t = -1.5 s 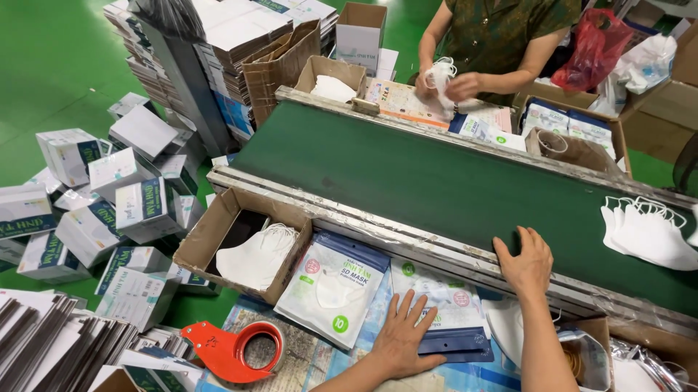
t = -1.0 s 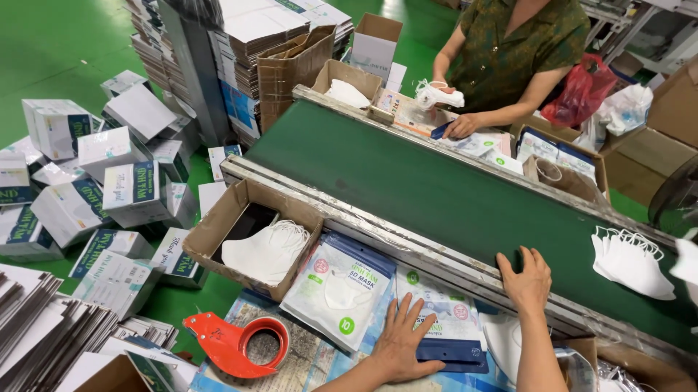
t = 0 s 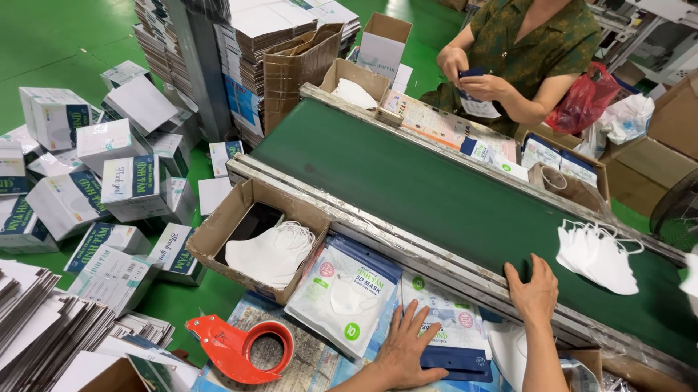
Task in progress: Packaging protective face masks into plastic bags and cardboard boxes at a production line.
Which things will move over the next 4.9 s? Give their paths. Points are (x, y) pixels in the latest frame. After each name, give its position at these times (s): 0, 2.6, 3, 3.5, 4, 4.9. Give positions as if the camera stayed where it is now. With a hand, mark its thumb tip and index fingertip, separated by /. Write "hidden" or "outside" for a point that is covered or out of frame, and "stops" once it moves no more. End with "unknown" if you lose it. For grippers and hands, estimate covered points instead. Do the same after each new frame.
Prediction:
stack of white face masks: (595, 257) hidden outside outside outside outside
blue-topped plastic mask bag: (447, 327) (447, 327) (447, 327) (447, 327) (440, 330) (458, 337)
left hand: (443, 376)/(436, 327) (403, 388)/outside outside outside (435, 357)/(440, 350) (471, 376)/(468, 373)

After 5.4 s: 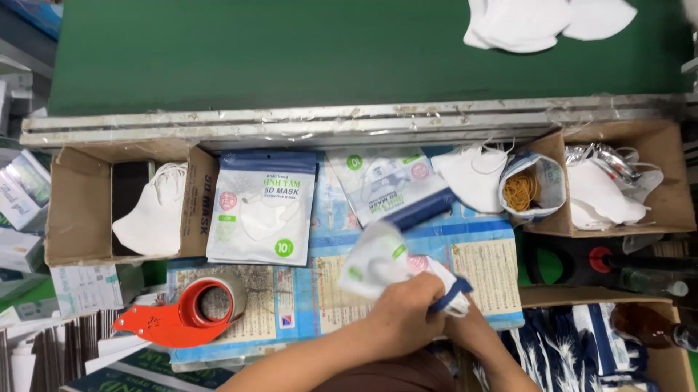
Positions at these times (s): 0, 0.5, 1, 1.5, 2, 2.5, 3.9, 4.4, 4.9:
blue-topped plastic mask bag: (398, 270) (434, 315) (415, 306) (418, 298) (269, 214) (258, 213) stops
left hand: (438, 308)/(436, 292) (440, 310)/(437, 279) (423, 293)/(412, 293) (395, 275)/(392, 262) (256, 209)/(210, 177) (378, 254)/(364, 209) (404, 254)/(394, 213) stops
right hand: (427, 306)/(429, 275) (438, 326)/(432, 316) (430, 305)/(431, 303) (468, 303)/(461, 301) (422, 299)/(421, 300) (435, 94)/(455, 67) (442, 77)/(470, 48) (437, 75)/(462, 47) (430, 80)/(452, 44)

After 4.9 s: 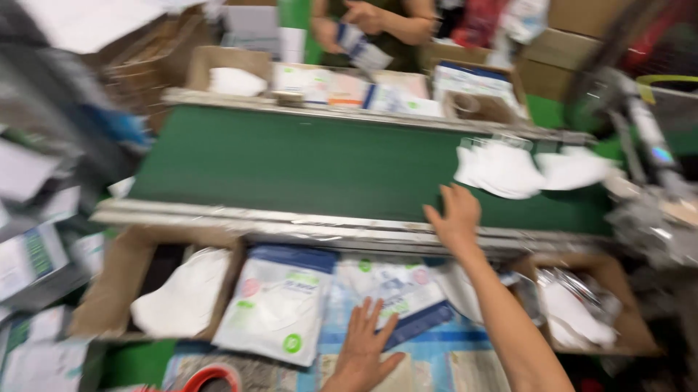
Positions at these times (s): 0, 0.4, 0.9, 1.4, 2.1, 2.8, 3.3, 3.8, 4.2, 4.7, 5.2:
stack of white face masks: (499, 169) (487, 165) (451, 212) (398, 370) (402, 389) (492, 366) (470, 359) (464, 348) (469, 362) outside hidden
blue-topped plastic mask bag: (401, 296) (401, 296) (401, 296) (401, 296) (401, 296) (401, 296) (389, 293) (400, 308) (397, 320) (405, 371) outside
left hand: (403, 358)/(396, 317) (395, 357)/(388, 320) (402, 357)/(390, 312) (393, 388)/(390, 347) outside/(402, 387) (406, 342)/(414, 328) (404, 337)/(404, 331) (421, 347)/(421, 334) (429, 365)/(426, 363) outside outside
right hand: (427, 209)/(443, 186) (440, 186)/(470, 149) (464, 230)/(463, 207) outside/(436, 341) outside (452, 378)/(443, 362) (441, 370)/(435, 354) (438, 361)/(437, 341) (445, 371)/(438, 352) outside outside

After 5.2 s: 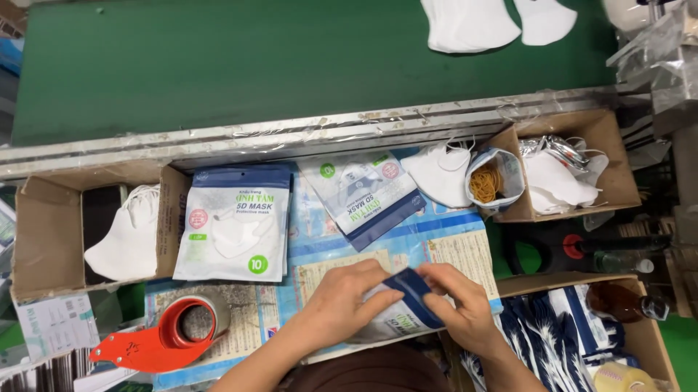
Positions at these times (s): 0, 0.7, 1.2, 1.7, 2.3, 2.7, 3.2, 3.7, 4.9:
stack of white face masks: (469, 25) (469, 25) (469, 25) (469, 25) (469, 25) (469, 25) hidden hidden (302, 134)
blue-topped plastic mask bag: (398, 307) (382, 299) (252, 233) hidden hidden hidden hidden hidden hidden
stack of filled mask bags: (237, 226) (237, 226) (237, 226) (246, 238) (382, 291) (303, 290) outside outside hidden
left hand: (399, 302)/(397, 287) (365, 274)/(358, 274) (241, 224)/(200, 211) (221, 233)/(200, 221) (346, 314)/(312, 269) (259, 300)/(284, 282) outside outside unknown
right hand: (418, 298)/(410, 282) (424, 314)/(423, 307) (317, 262)/(314, 241) (260, 257)/(278, 209) (388, 315)/(388, 292) (365, 261)/(356, 237) (340, 104)/(342, 88) (338, 106)/(341, 91) (345, 159)/(338, 131)

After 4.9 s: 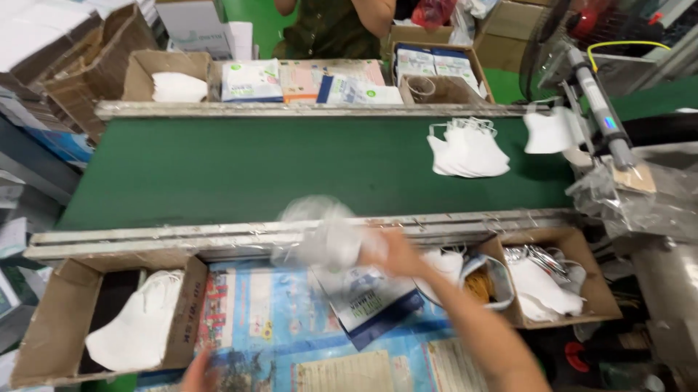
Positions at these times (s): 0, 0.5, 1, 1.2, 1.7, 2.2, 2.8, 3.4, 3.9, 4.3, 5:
stack of white face masks: (325, 237) (371, 391) (364, 388) outside outside (456, 330) (451, 339) (441, 344) (430, 387) hidden hidden
blue-topped plastic mask bag: (369, 299) (369, 299) (369, 299) (369, 299) (369, 299) (366, 279) (360, 286) (370, 304) (389, 357) outside outside
right hand: (358, 259)/(353, 232) outside/(383, 377) outside/(385, 380) outside/(381, 372) outside/(381, 371) (432, 343)/(426, 329) (421, 350)/(419, 334) (418, 352)/(409, 335) outside/(407, 362) outside (425, 386)/(422, 366)

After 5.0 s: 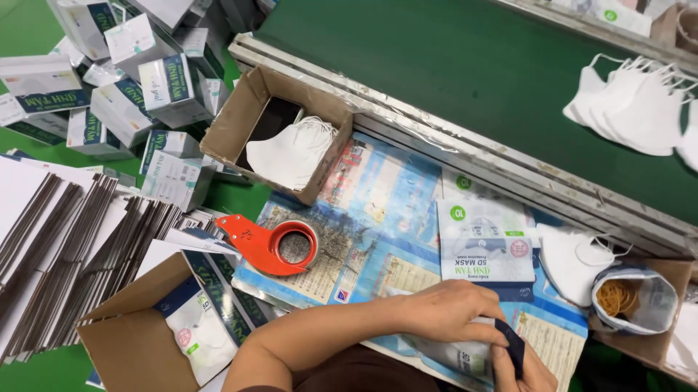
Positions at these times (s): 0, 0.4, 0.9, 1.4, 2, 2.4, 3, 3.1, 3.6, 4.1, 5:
stack of white face masks: (626, 107) (626, 107) (626, 107) (626, 107) (537, 97) (492, 294) (468, 308) (460, 334) (574, 333) (570, 325) (543, 367)
blue-topped plastic mask bag: (464, 348) (485, 333) (455, 293) (381, 199) (373, 196) stops
blue-topped plastic mask bag: (484, 248) (484, 248) (484, 248) (484, 248) (484, 248) (484, 248) (484, 248) (484, 248) (492, 233) (477, 234) (461, 306)
left hand: (499, 344)/(499, 331) (495, 334)/(493, 324) (467, 268)/(468, 252) (376, 195)/(360, 152) (425, 195)/(409, 152) (451, 307)/(456, 284) (439, 341)/(454, 309) (437, 344)/(457, 314) (475, 294)/(495, 279) (474, 278)/(480, 273) (493, 358)/(500, 342)
right hand: (497, 341)/(502, 324) (494, 327)/(492, 310) (487, 283)/(489, 271) (460, 144)/(510, 96) (535, 149)/(545, 114) (448, 328)/(475, 295) (441, 340)/(455, 317) (441, 340)/(459, 315) (493, 327)/(496, 309) (503, 320)/(511, 304) (473, 337)/(484, 315)

